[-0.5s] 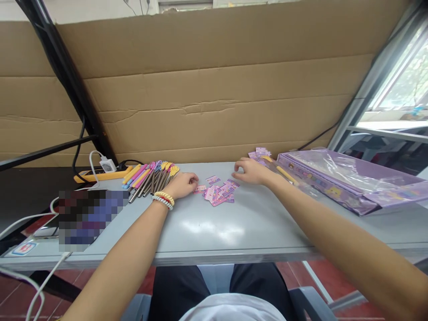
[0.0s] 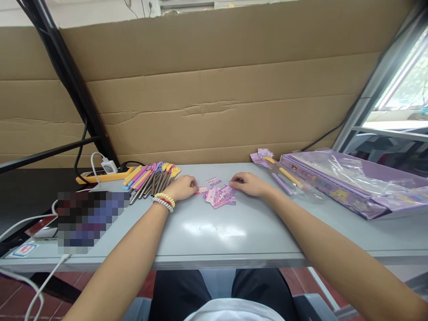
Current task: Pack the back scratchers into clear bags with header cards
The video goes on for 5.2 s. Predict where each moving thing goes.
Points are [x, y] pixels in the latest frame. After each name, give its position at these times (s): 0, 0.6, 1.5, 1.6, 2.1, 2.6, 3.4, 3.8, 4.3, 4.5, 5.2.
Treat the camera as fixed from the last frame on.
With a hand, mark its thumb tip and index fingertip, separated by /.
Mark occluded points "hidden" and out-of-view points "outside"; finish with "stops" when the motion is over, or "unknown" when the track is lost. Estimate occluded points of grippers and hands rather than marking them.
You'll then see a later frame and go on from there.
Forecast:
yellow hand-shaped back scratcher with metal shaft: hidden hidden hidden hidden [177, 183] [177, 183] [206, 180] [209, 181] [203, 167] [202, 166] [206, 177]
left hand: [196, 188]/[195, 188] [201, 188]/[199, 185] [177, 180]/[174, 179] [173, 183]/[171, 181] [178, 186]/[173, 185] [179, 183]/[175, 183] [201, 184]/[195, 187] [206, 188]/[197, 190] [199, 175]/[199, 176] [196, 174]/[197, 171] [197, 176]/[199, 175]
right hand: [230, 183]/[231, 186] [232, 187]/[233, 187] [233, 188]/[232, 185] [232, 188]/[232, 186] [232, 188]/[232, 186] [233, 188]/[232, 186] [229, 184]/[228, 180] [228, 182]/[229, 180] [227, 184]/[225, 176] stops

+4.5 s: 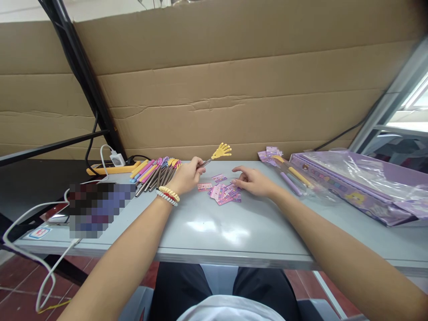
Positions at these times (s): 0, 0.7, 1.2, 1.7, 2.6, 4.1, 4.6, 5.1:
yellow hand-shaped back scratcher with metal shaft: [208, 161] [211, 173] [212, 177] [209, 174] [205, 171] [218, 176] [216, 180] [216, 180]
left hand: [202, 169]/[203, 167] [202, 172]/[204, 171] [203, 174]/[206, 174] [203, 172]/[207, 171] [204, 172]/[205, 169] [215, 178]/[220, 176] [220, 181]/[220, 184] [216, 181]/[216, 187]
right hand: [233, 181]/[231, 174] [233, 183]/[231, 174] [233, 182]/[231, 174] [232, 183]/[231, 175] [233, 184]/[231, 179] [231, 177]/[236, 182] [228, 182]/[237, 186] [229, 182]/[240, 185]

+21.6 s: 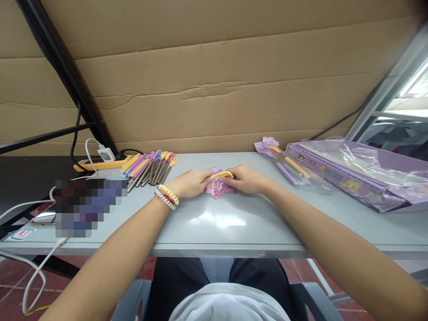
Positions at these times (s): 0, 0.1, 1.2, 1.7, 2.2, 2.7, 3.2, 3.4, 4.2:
right hand: [223, 180]/[230, 184] [223, 181]/[230, 185] [225, 181]/[231, 185] [224, 182]/[230, 185] [224, 177]/[230, 182] [220, 178]/[220, 181] [220, 177]/[228, 186] [221, 175]/[230, 185] [221, 177]/[225, 180]

